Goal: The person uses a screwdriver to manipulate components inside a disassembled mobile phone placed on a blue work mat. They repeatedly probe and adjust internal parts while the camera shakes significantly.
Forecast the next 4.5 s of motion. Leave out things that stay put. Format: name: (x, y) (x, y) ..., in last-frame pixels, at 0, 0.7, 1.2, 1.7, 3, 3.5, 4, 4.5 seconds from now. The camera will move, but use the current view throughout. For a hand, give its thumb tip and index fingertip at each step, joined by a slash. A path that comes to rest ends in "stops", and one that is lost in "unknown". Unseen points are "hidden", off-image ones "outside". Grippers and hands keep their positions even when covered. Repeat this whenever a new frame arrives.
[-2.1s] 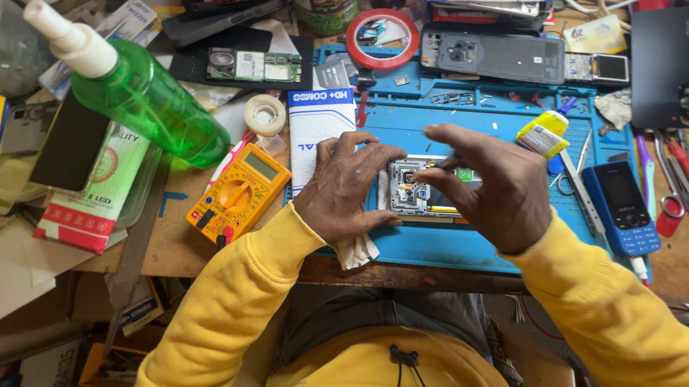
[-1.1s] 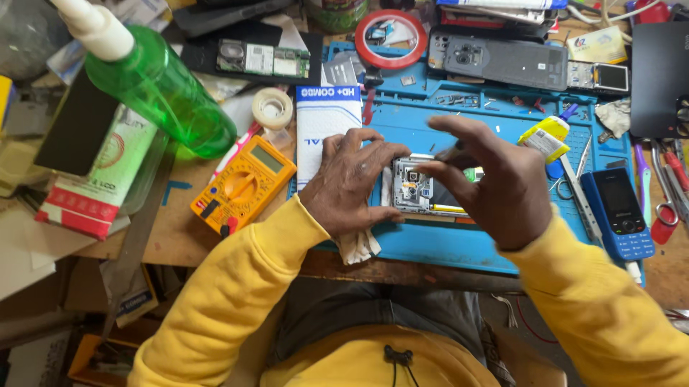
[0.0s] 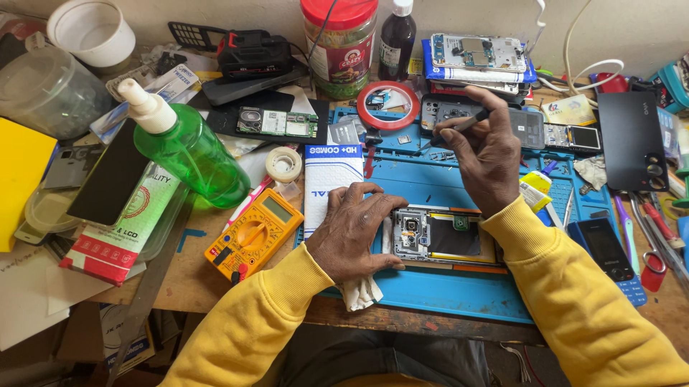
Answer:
black and silver precision screwdriver: (456, 129) (466, 195) (461, 192) (477, 191) (464, 190) (470, 198) (456, 205) (449, 206)
left hand: (399, 271)/(403, 202) (401, 243)/(403, 219) (402, 238)/(403, 226) (399, 228)/(394, 222) (375, 189)/(385, 213) (375, 192)/(395, 189) (398, 271)/(409, 199) (397, 268)/(408, 197)
right hand: (446, 131)/(470, 92) (461, 194)/(489, 149) (452, 192)/(479, 148) (467, 190)/(503, 151) (439, 202)/(497, 160) (445, 206)/(501, 165) (440, 211)/(467, 166) (432, 213)/(454, 169)

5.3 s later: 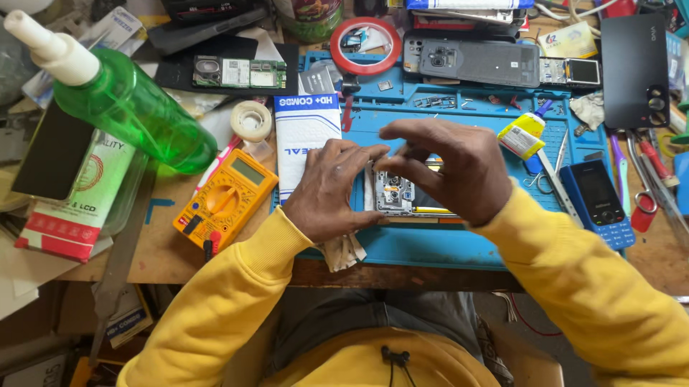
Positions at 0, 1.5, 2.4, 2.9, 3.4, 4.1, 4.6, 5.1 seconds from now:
black and silver precision screwdriver: (409, 152) (553, 229) (541, 232) (490, 58) (429, 63) (587, 159) (593, 192) (611, 196)
opened smartphone with exposed battery: (428, 190) (430, 174) (437, 170) (434, 175) (432, 174) (444, 171) (438, 177) (432, 176)
left hand: (379, 224)/(383, 150) (379, 239)/(385, 202) (387, 199)/(379, 148) (392, 215)/(382, 143) (392, 217)/(380, 143) (430, 211)/(445, 162) (501, 197)/(510, 183) (499, 194)/(521, 184)
right hand: (388, 171)/(380, 130) (539, 236)/(545, 234) (531, 229)/(586, 208) (469, 68)/(509, 24) (421, 69)/(443, 26) (579, 149)/(631, 130) (592, 186)/(644, 176) (601, 190)/(658, 180)

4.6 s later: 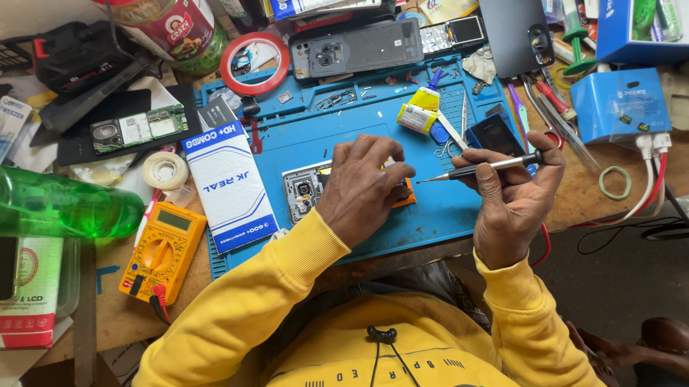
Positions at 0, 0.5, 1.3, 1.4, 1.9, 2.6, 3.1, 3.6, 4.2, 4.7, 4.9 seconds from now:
black and silver precision screwdriver: (484, 168) (501, 167) (479, 173) (479, 174) (453, 167) (453, 170) (452, 169) (453, 170) (413, 176) (399, 170) (402, 172)
left hand: (406, 191)/(410, 177) (408, 184)/(425, 170) (368, 207)/(367, 164) (372, 220)/(373, 179) (374, 225)/(376, 197) (373, 226)/(377, 197) (373, 226)/(377, 198) (373, 226)/(377, 199) (373, 221)/(381, 182) (369, 219)/(377, 180) (368, 222)/(372, 171)
right hand: (481, 163)/(525, 141) (491, 164)/(538, 143) (472, 170)/(515, 146) (470, 168)/(513, 143) (449, 163)/(484, 136) (449, 166)/(485, 139) (449, 167)/(486, 139) (450, 168)/(487, 140) (398, 185)/(409, 150) (379, 178)/(382, 140) (384, 182)/(388, 144)

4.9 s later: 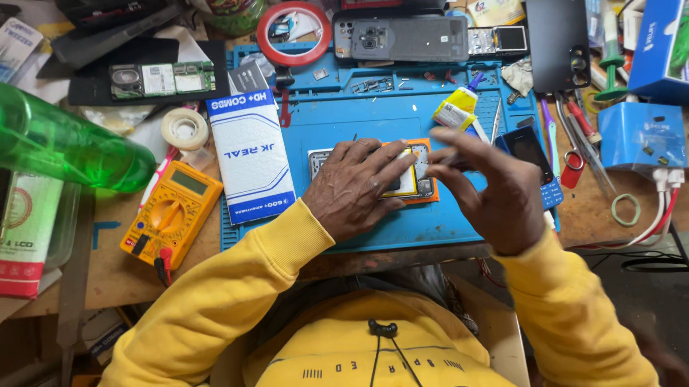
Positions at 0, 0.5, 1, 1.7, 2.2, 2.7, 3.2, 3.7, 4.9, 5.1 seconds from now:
black and silver precision screwdriver: (454, 161) hidden hidden (528, 159) (516, 163) (499, 149) (495, 148) (497, 151) (474, 147) (471, 141)
left hand: (397, 208)/(412, 157) (407, 204)/(424, 173) (405, 206)/(422, 182) (402, 195)/(424, 166) (398, 196)/(420, 161) (400, 197)/(418, 166) (396, 196)/(421, 162) (401, 192)/(424, 163) (399, 194)/(425, 164) (395, 198)/(424, 166)
right hand: (430, 169)/(447, 130) (435, 179)/(447, 144) (436, 180)/(449, 138) (516, 150)/(591, 114) (501, 157)/(566, 126) (491, 145)/(546, 112) (487, 143)/(540, 109) (486, 149)/(544, 115) (449, 159)/(473, 115) (451, 154)/(475, 109)

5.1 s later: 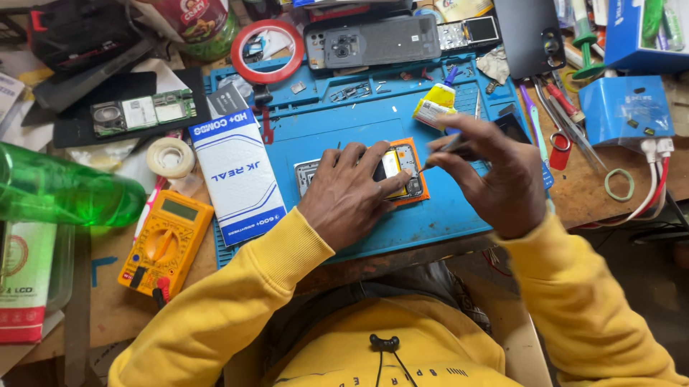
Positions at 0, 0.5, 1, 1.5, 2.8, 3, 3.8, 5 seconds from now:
black and silver precision screwdriver: (446, 148) (456, 168) (443, 162) (401, 48) (323, 61) (386, 32) (527, 154) (513, 143)
opened smartphone with exposed battery: (360, 178) (373, 201) (360, 184) (364, 179) (369, 183) (356, 178) (374, 177) (365, 182)
left hand: (386, 211)/(409, 177) (401, 230)/(419, 201) (384, 210)/(407, 179) (389, 208)/(407, 175) (389, 214)/(403, 176) (372, 181)/(371, 157) (453, 172)/(453, 166) (392, 181)/(391, 154)
right hand: (430, 162)/(442, 118) (432, 182)/(444, 135) (427, 172)/(441, 132) (391, 50)/outside (317, 64)/(324, 5) (380, 46)/outside (519, 150)/(568, 124) (495, 141)/(547, 111)

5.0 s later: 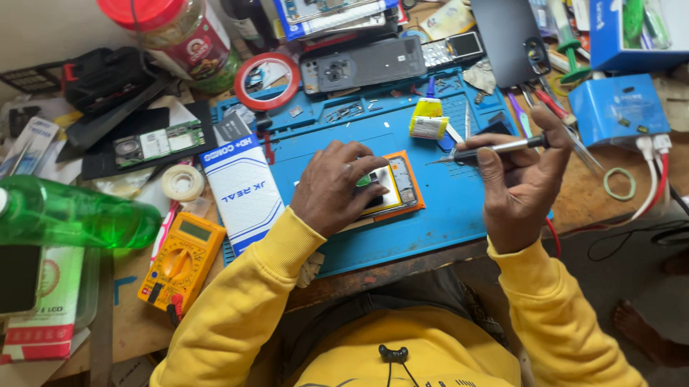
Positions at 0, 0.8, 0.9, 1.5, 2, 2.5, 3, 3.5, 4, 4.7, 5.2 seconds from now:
black and silver precision screwdriver: (495, 149) (433, 141) (432, 141) (405, 139) (399, 128) (396, 128) (397, 129) (407, 119) (481, 165) (473, 175) (458, 180)
left hand: (384, 190)/(383, 164) (381, 199)/(374, 165) (381, 199)/(374, 165) (385, 227)/(375, 157) (384, 227)/(378, 158) (383, 220)/(385, 177) stops
right hand: (478, 148)/(525, 118) (426, 142)/(458, 105) (426, 143)/(457, 106) (392, 152)/(404, 112) (381, 141)/(380, 101) (384, 140)/(385, 94) (383, 140)/(383, 100) (385, 138)/(385, 90) (465, 157)/(515, 119) (460, 173)/(505, 139) (451, 178)/(491, 144)

